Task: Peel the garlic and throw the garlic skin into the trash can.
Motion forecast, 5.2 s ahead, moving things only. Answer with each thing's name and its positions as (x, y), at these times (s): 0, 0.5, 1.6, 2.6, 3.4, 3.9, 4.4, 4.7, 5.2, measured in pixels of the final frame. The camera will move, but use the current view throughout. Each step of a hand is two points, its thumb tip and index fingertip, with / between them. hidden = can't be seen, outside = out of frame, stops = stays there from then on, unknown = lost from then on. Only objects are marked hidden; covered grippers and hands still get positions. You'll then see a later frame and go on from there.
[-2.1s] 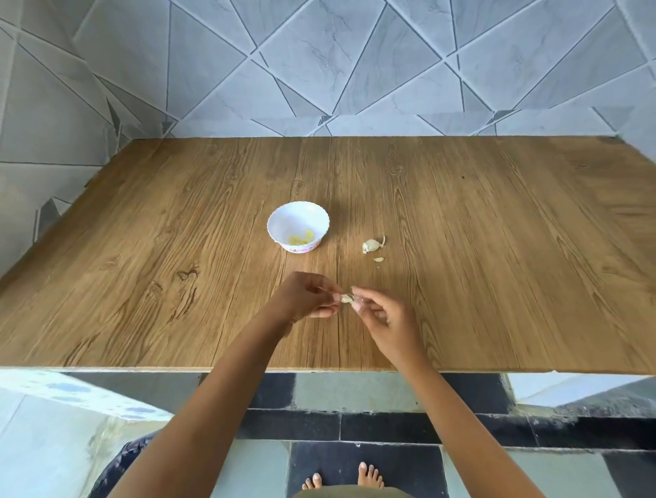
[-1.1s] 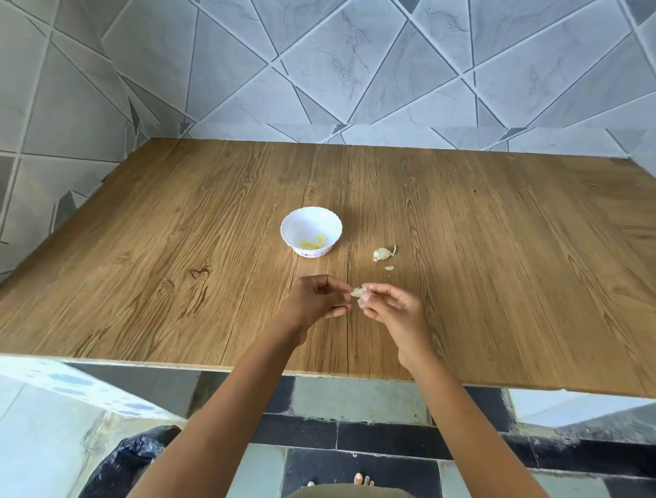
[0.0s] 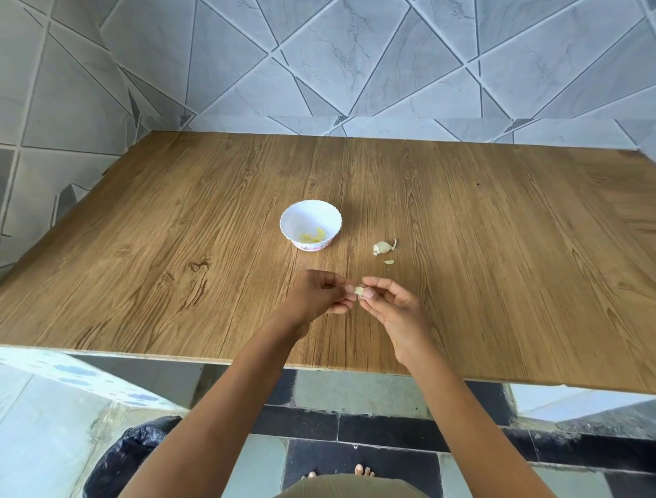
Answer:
larger garlic clove: (359, 291) (362, 288) (354, 280) (347, 282) (351, 279) (352, 280) (351, 274) (352, 276) (352, 284)
left hand: (352, 287)/(355, 291) (349, 284)/(353, 290) (347, 283)/(350, 277) (349, 284)/(353, 283) (342, 278)/(351, 277) (347, 277)/(351, 277) (346, 274)/(351, 269) (348, 278)/(352, 274) (348, 279)/(352, 275)
right hand: (362, 292)/(362, 281) (363, 286)/(365, 274) (360, 286)/(364, 269) (352, 284)/(352, 284) (354, 283)/(354, 275) (361, 275)/(358, 277) (354, 282)/(356, 276) (359, 281)/(358, 281) (360, 285)/(358, 286)

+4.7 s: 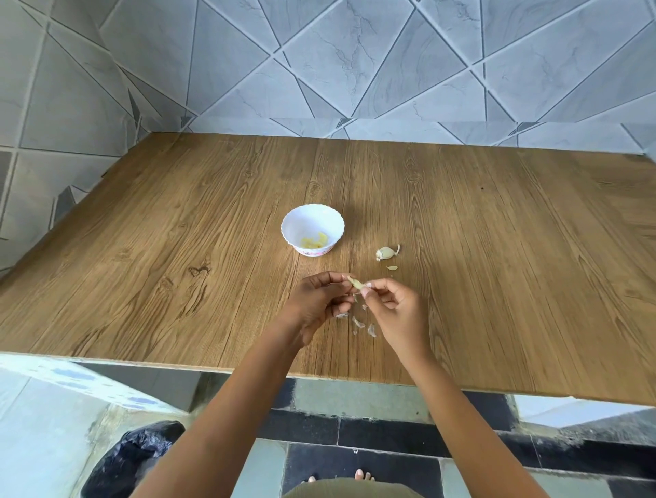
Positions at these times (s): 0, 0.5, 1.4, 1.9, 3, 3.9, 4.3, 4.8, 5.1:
larger garlic clove: (356, 283) (356, 292) (355, 292) (359, 294) hidden hidden (282, 284) stops
papery garlic skins: (358, 322) (358, 322) (358, 322) (358, 322) (334, 300) (336, 300) (337, 324) (351, 325) (340, 322)
left hand: (351, 286)/(356, 281) (351, 287)/(355, 282) (351, 287)/(354, 286) (357, 287)/(359, 286) (279, 280)/(287, 278) (321, 293)/(331, 288) (314, 299)/(325, 294) (321, 305)/(331, 298) (317, 308)/(328, 301)
right hand: (362, 289)/(361, 289) (363, 293)/(361, 294) (357, 296)/(356, 295) (360, 299)/(365, 302) (349, 303)/(354, 290) (346, 314)/(365, 275) (347, 335)/(346, 319) (360, 330)/(362, 307) (362, 322)/(356, 326)

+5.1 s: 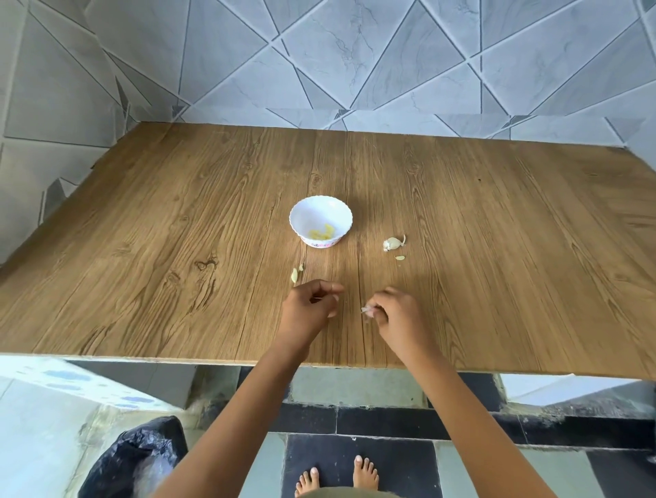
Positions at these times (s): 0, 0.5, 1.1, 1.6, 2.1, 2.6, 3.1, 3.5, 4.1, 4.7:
papery garlic skins: (367, 310) (341, 304) (351, 298) (344, 290) (343, 296) (343, 296) (320, 294) (318, 295) (344, 297) (342, 298)
left hand: (331, 298)/(343, 291) (337, 283)/(352, 283) (343, 282)/(357, 283) (345, 284)/(352, 285) (340, 278)/(353, 283) (344, 281)/(365, 282) (322, 277)/(340, 277) (321, 278)/(339, 279) (344, 282)/(353, 284) (342, 280)/(350, 285)
right hand: (374, 310)/(368, 315) (344, 301)/(334, 294) (358, 303)/(352, 302) (339, 299)/(349, 285) (351, 296)/(345, 287) (383, 311)/(384, 292) (367, 324)/(370, 295) (360, 310)/(363, 311) (352, 297)/(351, 297) (352, 299)/(350, 299)

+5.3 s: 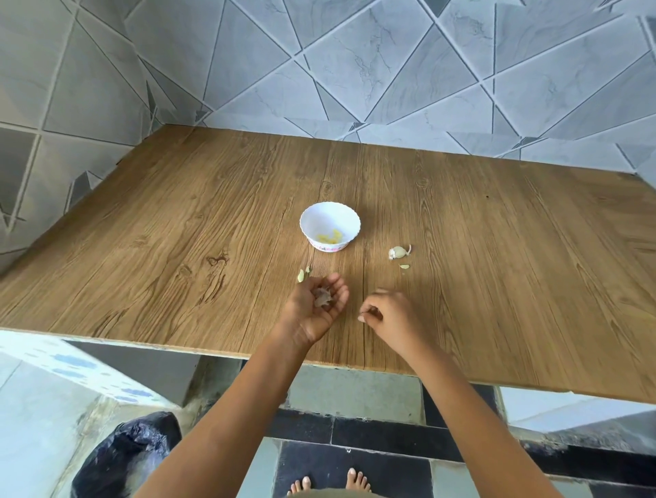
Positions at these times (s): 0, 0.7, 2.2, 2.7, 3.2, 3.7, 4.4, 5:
papery garlic skins: (322, 297) (347, 289) (306, 292) (311, 301) (85, 441) outside hidden hidden
left hand: (325, 278)/(342, 278) (349, 273)/(362, 274) (307, 274)/(323, 271) (311, 285)/(324, 283) (74, 419)/(87, 403) outside (108, 480)/(125, 476) (100, 468)/(114, 465)
right hand: (358, 315)/(360, 315) (357, 291)/(364, 287) (350, 296)/(346, 298) (311, 290)/(320, 288) (99, 399)/(96, 402) (26, 457)/(19, 457) (124, 464)/(125, 465) (98, 471)/(106, 464)

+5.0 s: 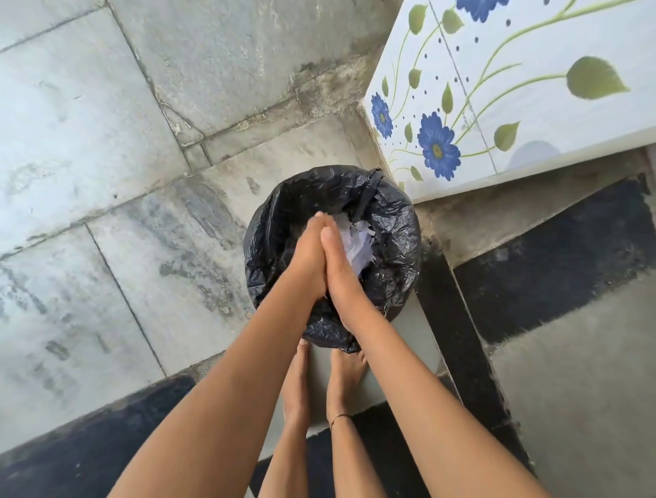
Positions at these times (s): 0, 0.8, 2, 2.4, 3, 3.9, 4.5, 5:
left hand: (324, 215)/(330, 219) (409, 351)/(347, 247) unknown
right hand: (326, 226)/(330, 213) (503, 342)/(526, 265) unknown

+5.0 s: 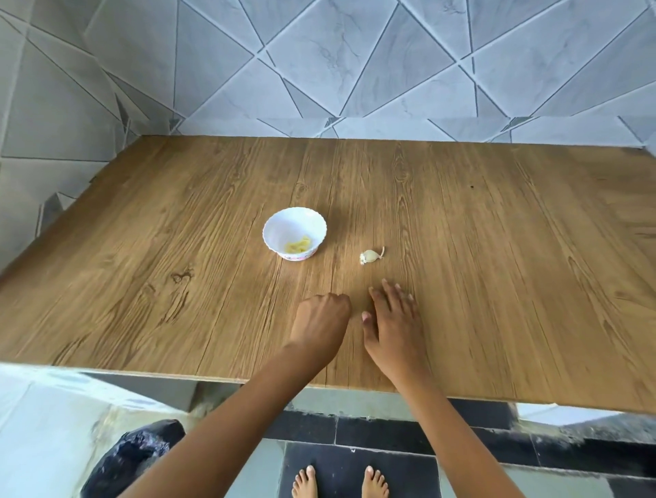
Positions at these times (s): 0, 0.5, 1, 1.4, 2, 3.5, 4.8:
left hand: (330, 305)/(341, 305) (334, 298)/(337, 304) (328, 307)/(328, 317) (328, 302)/(328, 307) (331, 300)/(332, 304) (326, 304)/(327, 312) (321, 307)/(323, 305)
right hand: (367, 312)/(373, 298) (340, 305)/(338, 301) (334, 309)/(331, 311) (337, 304)/(334, 307) (334, 306)/(329, 307) stops

